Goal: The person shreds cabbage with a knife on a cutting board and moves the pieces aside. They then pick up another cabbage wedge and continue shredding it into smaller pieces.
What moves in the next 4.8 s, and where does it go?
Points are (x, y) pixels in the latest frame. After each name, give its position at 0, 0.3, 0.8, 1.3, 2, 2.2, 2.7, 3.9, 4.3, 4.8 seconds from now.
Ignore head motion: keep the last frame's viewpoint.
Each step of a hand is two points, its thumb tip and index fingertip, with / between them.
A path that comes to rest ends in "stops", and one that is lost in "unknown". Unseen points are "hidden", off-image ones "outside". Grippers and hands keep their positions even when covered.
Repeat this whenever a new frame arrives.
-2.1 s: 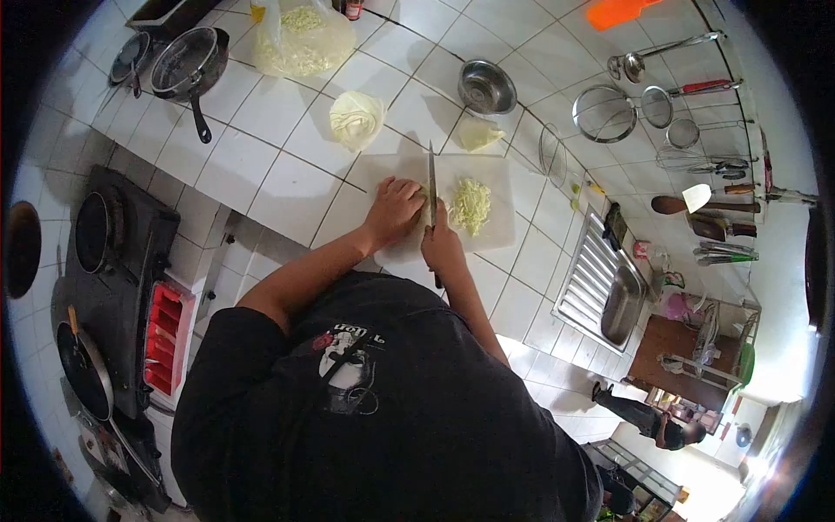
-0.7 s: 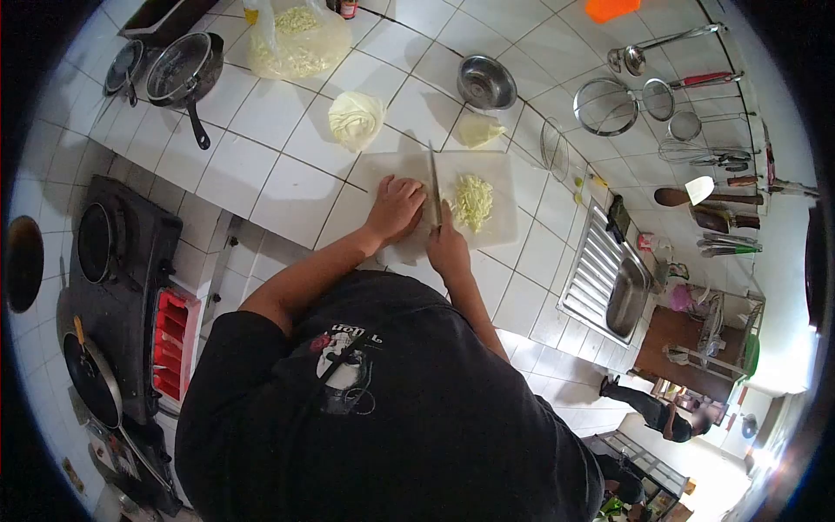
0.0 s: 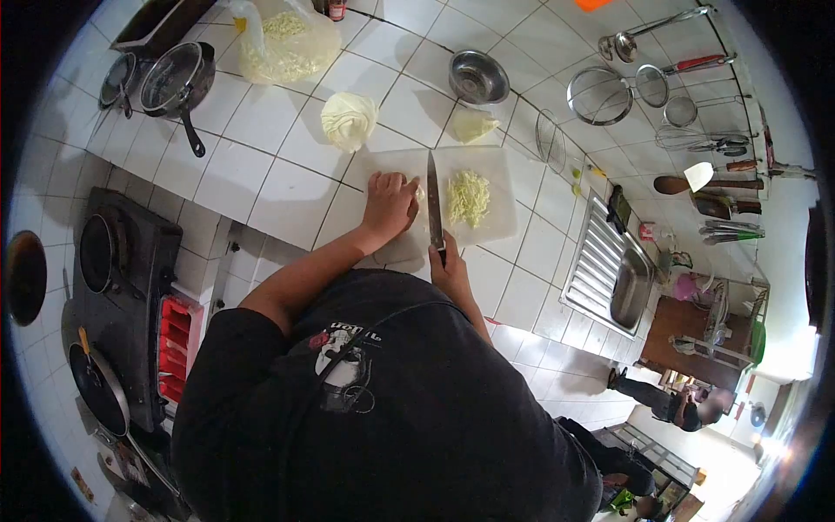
kitchen knife with black handle: (434, 211) (454, 248) (437, 257) (461, 245) (438, 226) (436, 243) (451, 251) (437, 211) (433, 205) (443, 217)
left hand: (412, 197)/(417, 177) (410, 197)/(417, 175) (407, 199)/(418, 175) (408, 201)/(417, 178) (408, 196)/(412, 176) (405, 189)/(407, 172) (404, 186)/(407, 168) (417, 203)/(417, 196) stops
right hand: (431, 245)/(442, 225) (458, 278)/(461, 268) (448, 284)/(449, 273) (468, 274)/(470, 262) (440, 257)/(443, 246) (443, 272)/(444, 262) (455, 279)/(456, 271) (436, 230)/(446, 196) (430, 223)/(441, 191) (440, 221)/(447, 190)

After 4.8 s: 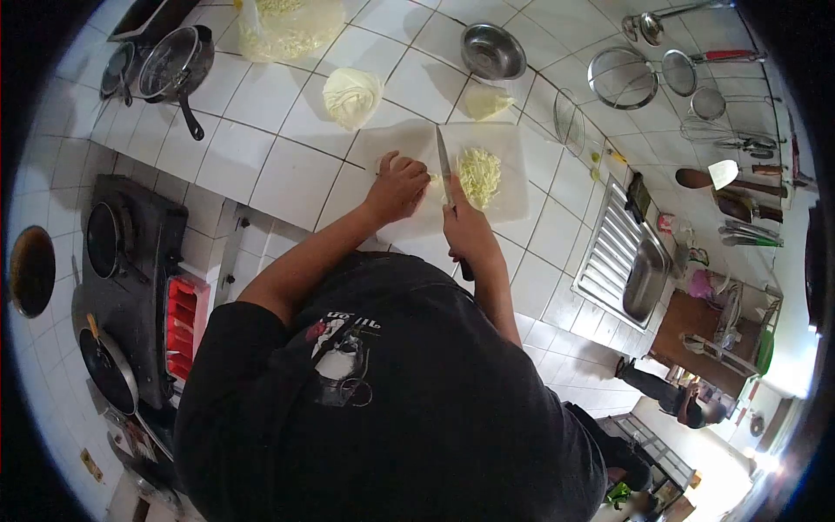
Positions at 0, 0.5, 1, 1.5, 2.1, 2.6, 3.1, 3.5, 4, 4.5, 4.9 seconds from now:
kitchen knife with black handle: (450, 198) (439, 187) (448, 201) (444, 202) (444, 204) (434, 187) (440, 197) (438, 187) (440, 198) (433, 191) (430, 188)
right hand: (446, 203)/(455, 170) (435, 201)/(451, 167) (441, 210)/(456, 177) (439, 219)/(455, 182) (440, 214)/(452, 178) (431, 203)/(448, 167) (434, 209)/(449, 170) (432, 202)/(448, 165) (439, 210)/(449, 174) (429, 208)/(443, 169) (426, 207)/(442, 169)

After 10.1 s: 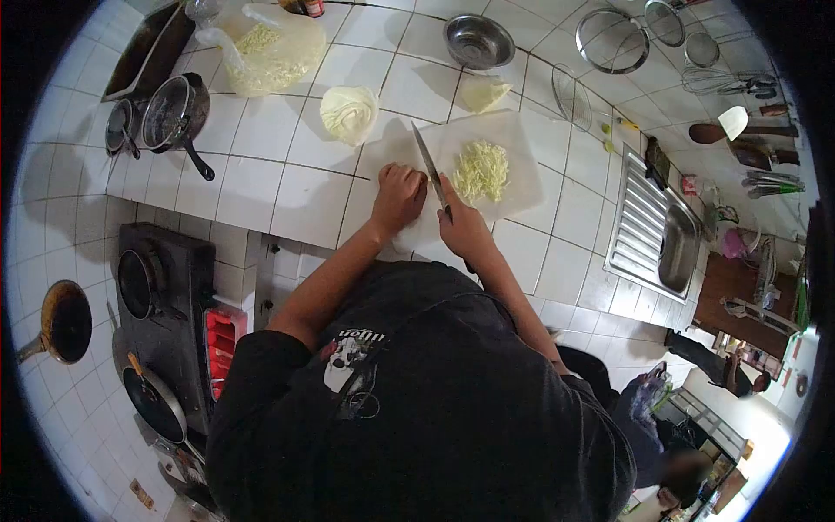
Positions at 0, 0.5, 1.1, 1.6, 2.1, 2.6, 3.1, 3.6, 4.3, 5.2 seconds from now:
kitchen knife with black handle: (440, 193) (434, 189) (436, 187) (430, 189) (444, 191) (428, 230) (439, 221) (443, 224) (444, 220) (441, 240)
left hand: (425, 181)/(422, 178) (422, 179)/(419, 173) (420, 181)/(418, 171) (417, 187)/(414, 177) (406, 210)/(403, 201) (372, 211)/(369, 205) (410, 232)/(407, 222) (454, 230)/(450, 219) (440, 212)/(439, 200) (371, 210)/(368, 203)
right hand: (441, 211)/(446, 170) (437, 209)/(441, 167) (440, 207)/(441, 166) (439, 210)/(436, 169) (458, 218)/(452, 183) (449, 248)/(435, 225) (462, 243)/(451, 220) (465, 247)/(462, 223) (467, 244)/(453, 209) (465, 259)/(452, 243)

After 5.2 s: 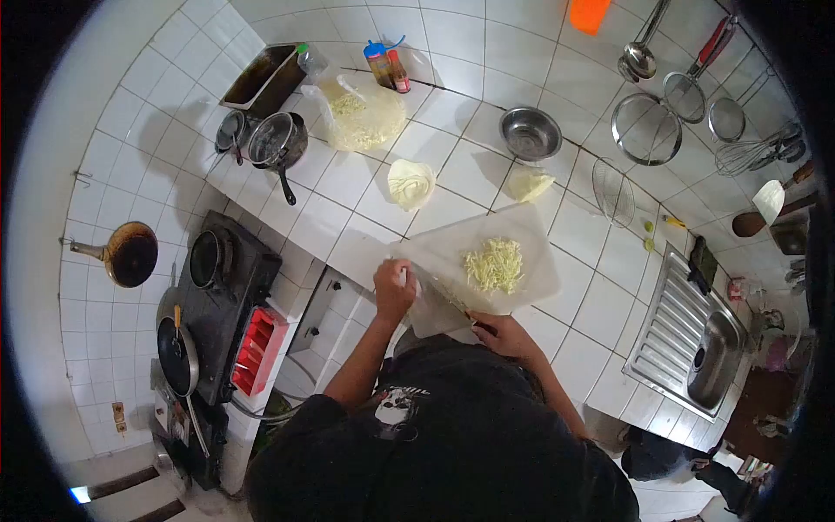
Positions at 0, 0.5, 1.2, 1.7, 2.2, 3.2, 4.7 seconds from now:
kitchen knife with black handle: (459, 307) (474, 285) (455, 294) (472, 282) (505, 273) (504, 260) (505, 258)
left hand: (408, 267)/(407, 261) (425, 282)/(424, 273) (433, 286)/(433, 279) (441, 289)/(438, 279) (482, 250)/(491, 226) (476, 241)/(475, 210) (475, 241)/(472, 213)
right hand: (475, 328)/(469, 312) (490, 312)/(488, 295) (474, 315)/(471, 300) (491, 307)/(487, 290) (512, 285)/(517, 280) (513, 262)/(522, 258) (513, 258)/(523, 254)

